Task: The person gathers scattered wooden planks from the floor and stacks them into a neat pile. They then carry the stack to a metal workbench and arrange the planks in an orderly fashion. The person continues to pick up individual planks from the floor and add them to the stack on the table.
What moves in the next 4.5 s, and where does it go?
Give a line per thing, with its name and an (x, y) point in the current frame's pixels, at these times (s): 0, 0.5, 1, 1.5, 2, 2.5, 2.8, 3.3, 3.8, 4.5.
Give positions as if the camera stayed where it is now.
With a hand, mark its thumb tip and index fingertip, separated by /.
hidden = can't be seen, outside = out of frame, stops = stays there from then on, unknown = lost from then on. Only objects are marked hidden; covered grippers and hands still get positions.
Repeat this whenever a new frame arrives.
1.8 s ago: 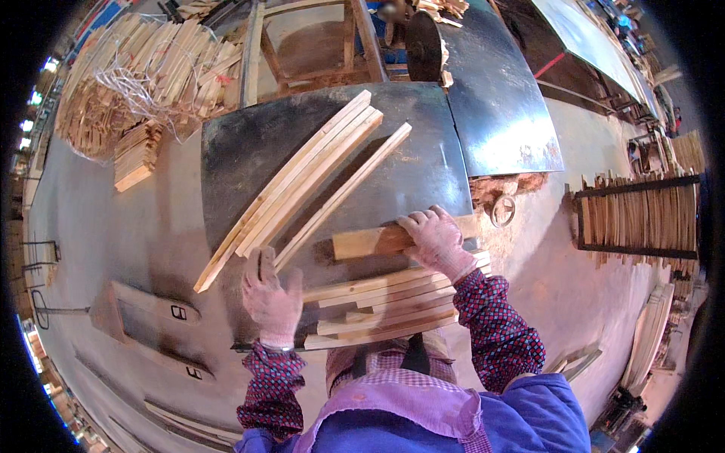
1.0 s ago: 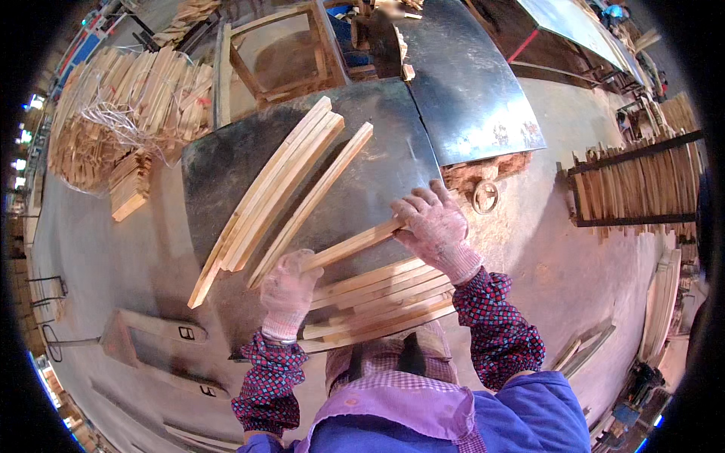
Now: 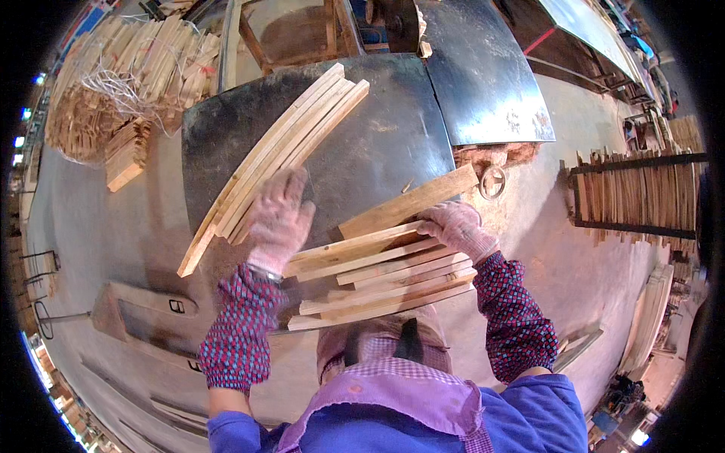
yellowish knotty wooden plank: (362, 241) (378, 221) (377, 228) (325, 165) (302, 168) stops
short pale wooden plank: (368, 258) (368, 258) (368, 258) (368, 258) (381, 258) (381, 243) (388, 227) (387, 210) (401, 187) (401, 187)
short pinkish wooden plank: hidden hidden hidden (397, 264) (397, 264) (397, 264) (397, 264) (390, 256) (391, 241) (397, 203)
left hand: (311, 211)/(300, 175) (319, 242)/(307, 234) (321, 262)/(300, 235) (278, 231)/(264, 215) (318, 261)/(309, 234) (314, 263)/(315, 249) (315, 257)/(315, 241) (318, 246)/(317, 228) (342, 257)/(322, 217) (374, 233)/(364, 180)
right hand: (420, 227)/(428, 222) (428, 192)/(436, 161) (429, 214)/(452, 198) (427, 175)/(447, 147) (433, 256)/(436, 239) (426, 229)/(430, 223) (439, 205)/(444, 181) (433, 250)/(436, 239) (444, 221)/(445, 217) (441, 271)/(440, 245)

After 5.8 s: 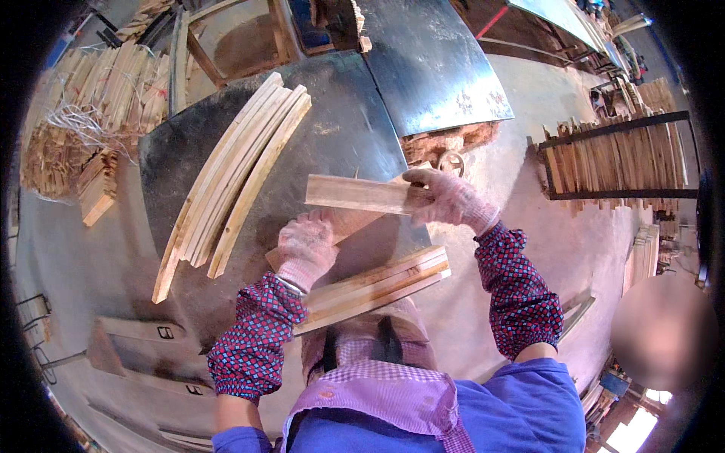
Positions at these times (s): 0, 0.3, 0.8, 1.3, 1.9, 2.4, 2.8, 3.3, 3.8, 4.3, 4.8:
short pinkish wooden plank: (346, 222) (329, 215) (330, 219) (330, 219) hidden hidden hidden hidden hidden hidden hidden
short pinkish-brown wooden plank: (374, 195) (343, 188) (348, 205) stops
long pale wooden plank: (368, 279) (368, 279) (346, 287) (328, 290) (315, 243) (332, 171) (382, 140) (360, 123) (322, 172) (263, 204) (268, 186)
tan wooden plank: hidden hidden hidden hidden (351, 283) (360, 269) (372, 271) (335, 302) stops
pale knotty wooden plank: hidden hidden (357, 307) (357, 307) (357, 307) (357, 307) (357, 307) (358, 295) (359, 283) (333, 302) (333, 302)
left hand: (332, 252)/(319, 223) (306, 244)/(281, 209) (294, 323)/(282, 302) (256, 316)/(250, 296) (244, 287)/(252, 280) (327, 283)/(319, 273) (320, 288)/(310, 285) (330, 313)/(320, 285) (319, 305)/(301, 277) (313, 302)/(295, 277) (234, 238)/(185, 191)
right hand: (413, 216)/(408, 176) (388, 207)/(376, 168) (391, 234)/(387, 187) (412, 269)/(407, 242) (405, 232)/(407, 224) (426, 203)/(423, 201) (447, 199)/(439, 209) (434, 181)/(429, 176) (393, 151)/(394, 134) (312, 150)/(305, 134) (299, 177)/(314, 174)

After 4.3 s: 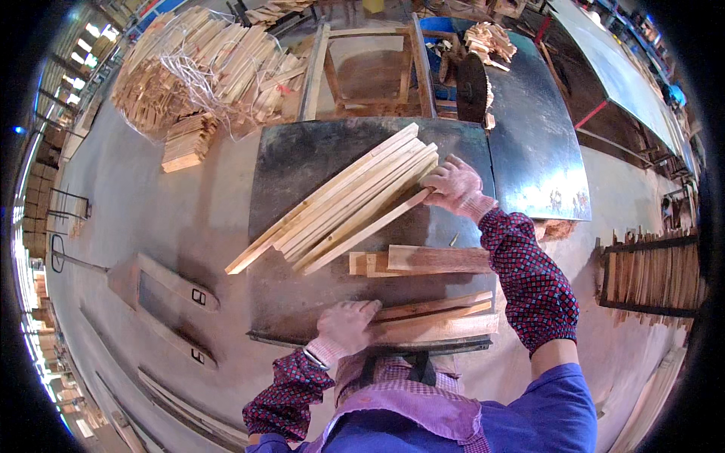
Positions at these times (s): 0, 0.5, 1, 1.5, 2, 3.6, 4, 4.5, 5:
long pale wooden plank: (368, 231) (383, 219) (365, 204) (360, 210) hidden hidden hidden hidden hidden
tan wooden plank: (431, 306) (431, 306) (431, 306) (424, 289) (358, 250) (376, 222) (371, 204) (366, 206) (362, 211)
orange-tan wooden plank: (428, 318) (428, 318) (428, 318) (428, 318) (428, 318) (380, 268) (388, 215) (379, 208) (380, 216)
left hand: (382, 330)/(374, 303) (334, 249)/(305, 191) (327, 240)/(313, 183) (372, 324)/(376, 291) (320, 284)/(320, 280) (327, 267)/(336, 252) (340, 257)/(332, 222) (339, 243)/(338, 207) (380, 346)/(391, 322)
right hand: (428, 201)/(426, 186) (410, 221)/(422, 223) (402, 246)/(405, 239) (438, 305)/(434, 291) (404, 332)/(415, 307) (412, 265)/(401, 248) (387, 239)/(382, 208) (381, 367)/(384, 348) (421, 356)/(425, 346)

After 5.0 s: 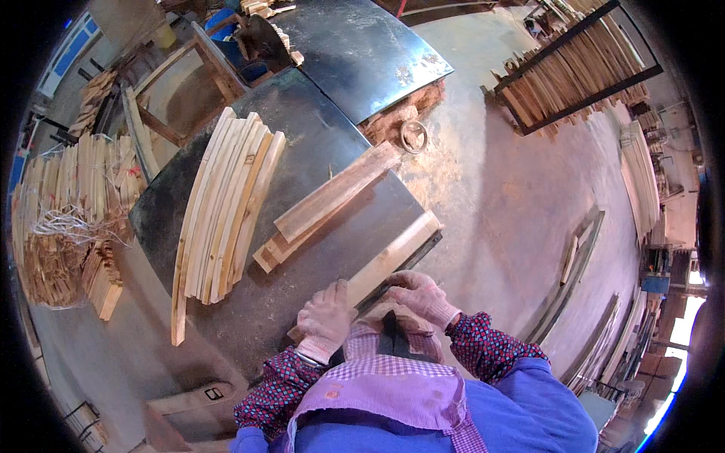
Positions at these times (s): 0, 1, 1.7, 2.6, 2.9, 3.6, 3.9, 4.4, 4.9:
short tan wooden plank: (314, 226) (314, 226) (314, 226) (314, 226) (321, 238) (377, 280) (374, 277) (347, 250) (346, 246)
short pinkish-brown wooden plank: (338, 190) (338, 190) (338, 190) (336, 195) (343, 204) (407, 267) (408, 265) (381, 239) (372, 248)
pale knotty wooden plank: (372, 275) (378, 242) (254, 200) (259, 211) (260, 207) (279, 220) (283, 217) (268, 212) (264, 207)
left hand: (351, 310)/(341, 284) (335, 306)/(330, 279) (239, 262)/(224, 240) (249, 274)/(236, 263) (248, 269)/(235, 256) (251, 294)/(238, 277) (248, 288)/(234, 269) (264, 278)/(225, 258) (245, 261)/(198, 251)
right hand: (391, 290)/(389, 280) (367, 258)/(357, 249) (347, 254)/(341, 244) (339, 228)/(327, 186) (357, 213)/(343, 198) (409, 284)/(387, 254) (406, 281)/(387, 249) (372, 257)/(342, 222) (363, 262)/(336, 225)

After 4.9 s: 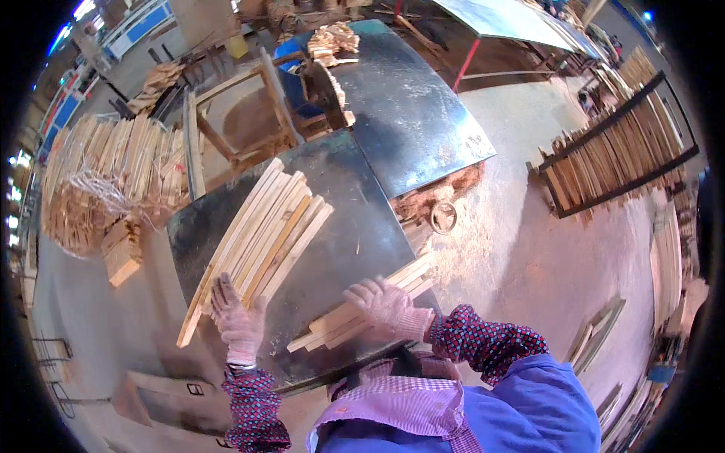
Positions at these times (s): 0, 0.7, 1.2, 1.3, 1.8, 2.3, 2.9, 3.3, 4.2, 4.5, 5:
bundle of long pale wooden planks: (261, 243) (259, 246) (360, 96) (463, 75) (570, 94) (570, 63) (579, 45) (585, 48) (588, 48) (581, 45) (564, 40)
short pinkish-brown wooden plank: (379, 314) (255, 290) stops
left hand: (262, 296)/(221, 274) (238, 270)/(234, 236) (284, 213)/(296, 174) (409, 183)/(435, 127) (564, 127)/(554, 92) (570, 82)/(556, 62) (582, 57)/(570, 42) (588, 59)/(578, 46) (592, 53)/(585, 50) (587, 47)/(584, 47) (570, 44)/(563, 39)
right hand: (366, 326)/(351, 289) (261, 255)/(264, 264) (407, 160)/(388, 134) (501, 145)/(476, 131) (581, 115)/(572, 118) (582, 76)/(582, 80) (586, 53)/(591, 58) (591, 54)/(595, 57) (593, 50)/(595, 55) (584, 47)/(586, 51) (569, 41)/(569, 44)

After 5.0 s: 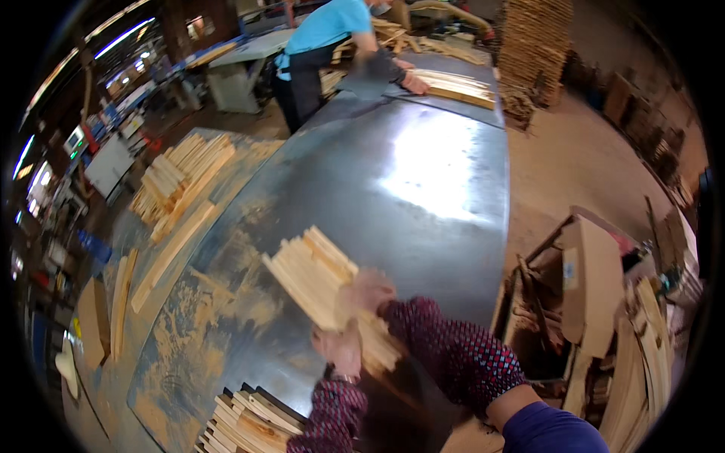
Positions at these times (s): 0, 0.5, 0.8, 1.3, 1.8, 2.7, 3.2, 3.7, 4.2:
bundle of long pale wooden planks: (328, 297) (313, 215) (307, 234) hidden hidden hidden hidden hidden hidden
left hand: (356, 320)/(316, 320) (341, 300)/(315, 283) outside unknown
right hand: (345, 291)/(357, 287) (362, 233)/(375, 217) (381, 276)/(380, 260) outside unknown

